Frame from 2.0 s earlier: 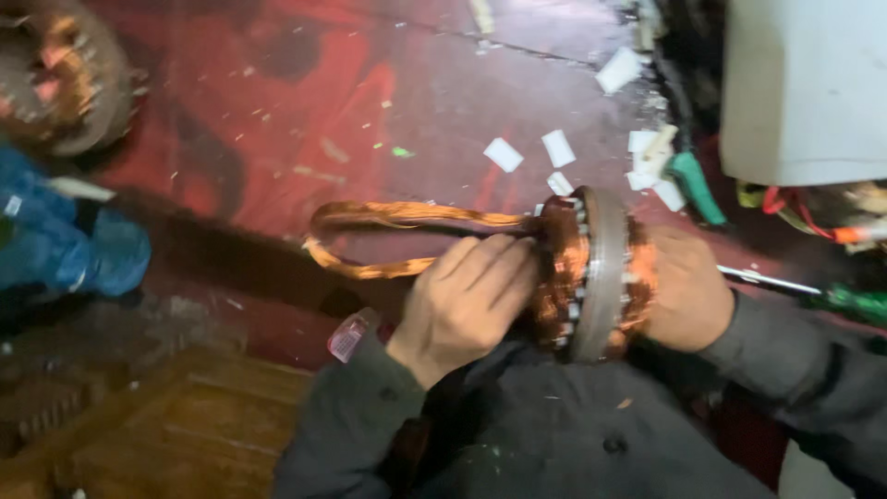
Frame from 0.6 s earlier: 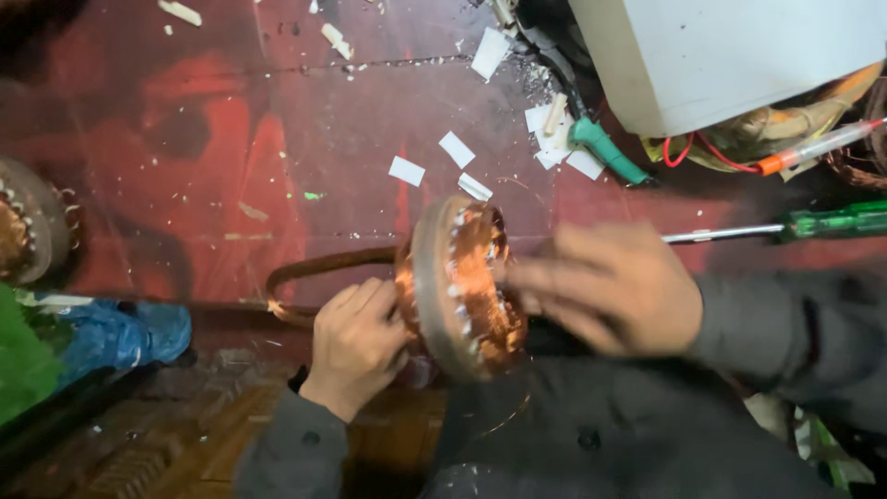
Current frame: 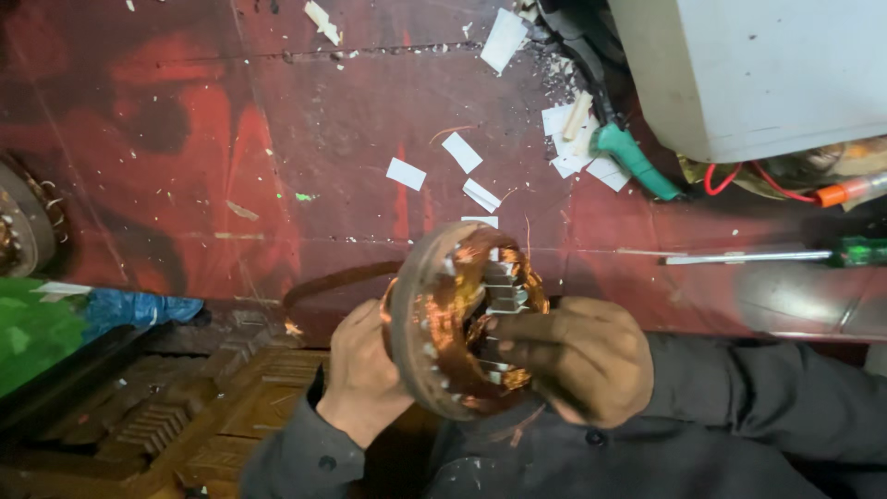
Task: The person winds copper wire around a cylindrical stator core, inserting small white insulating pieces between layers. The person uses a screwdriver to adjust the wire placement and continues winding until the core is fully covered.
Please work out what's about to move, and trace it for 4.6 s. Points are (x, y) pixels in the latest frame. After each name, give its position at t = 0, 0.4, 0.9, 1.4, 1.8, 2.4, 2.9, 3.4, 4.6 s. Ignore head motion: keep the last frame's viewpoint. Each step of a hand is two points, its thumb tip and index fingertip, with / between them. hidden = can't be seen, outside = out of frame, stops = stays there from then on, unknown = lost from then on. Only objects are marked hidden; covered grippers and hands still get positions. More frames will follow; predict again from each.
stator core with copper windings: (460, 319) (475, 321) (474, 315) (475, 298) (509, 278) (519, 280) (507, 316) (532, 296) (508, 307)
copper wire coil loop: (333, 288) (336, 290) (342, 286) (351, 288) (365, 310) (418, 326) (431, 270) (418, 273) (404, 264)
left hand: (443, 348)/(437, 320) (443, 350)/(439, 328) (450, 347)/(446, 313) (429, 336)/(439, 312) (390, 365)/(407, 340) (398, 383)/(445, 385) (464, 306)/(461, 281) (463, 310)/(468, 288) (443, 299)/(429, 281)
right hand: (523, 366)/(511, 344) (550, 372)/(543, 348) (548, 361)/(542, 345) (541, 346)/(548, 334) (542, 349)/(566, 324) (543, 355)/(564, 329) (590, 375)/(555, 330) (513, 339)/(496, 296) (525, 318)/(539, 273)

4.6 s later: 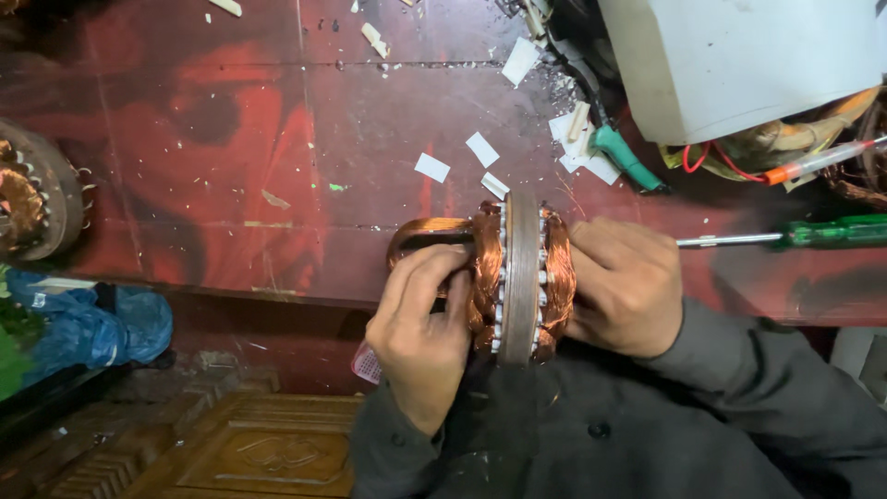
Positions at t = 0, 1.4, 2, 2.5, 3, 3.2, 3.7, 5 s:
stator core with copper windings: (521, 277) (477, 243) (449, 263) (448, 264) (452, 264) stops
copper wire coil loop: (427, 238) (529, 249) (519, 260) (517, 259) (511, 267) stops
left hand: (461, 272)/(453, 250) (463, 241)/(461, 208) (450, 269)/(436, 231) (451, 260)/(430, 218) (452, 261)/(431, 209) (450, 267)/(429, 210) (449, 262)/(425, 204) (455, 257)/(445, 207)
right hand: (533, 293)/(549, 247) (541, 233)/(541, 200) (531, 243)/(517, 210) (506, 234)/(524, 211) (511, 236)/(522, 210) (512, 251)/(516, 216) (520, 240)/(520, 214) (515, 243)/(524, 220)

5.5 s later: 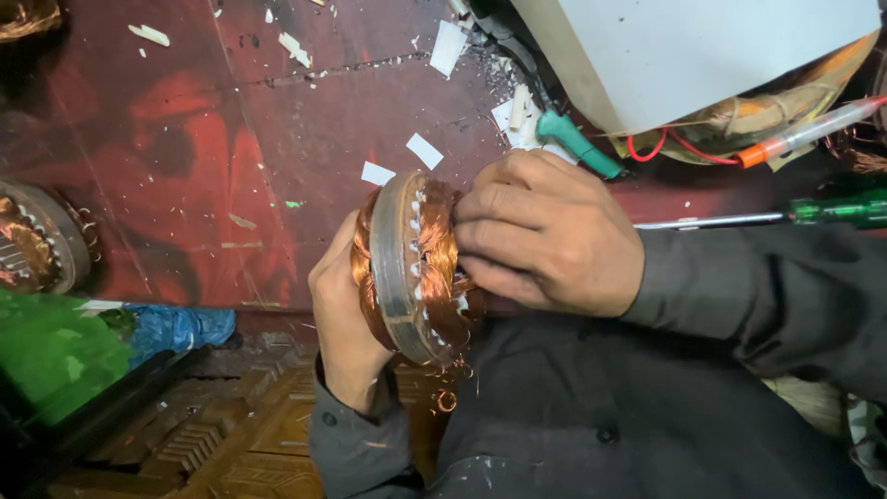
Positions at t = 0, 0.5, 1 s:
copper wire coil loop: (464, 281) (477, 262) (476, 277)
right hand: (471, 262)/(466, 237) (487, 252)/(478, 214) (476, 253)/(475, 223)

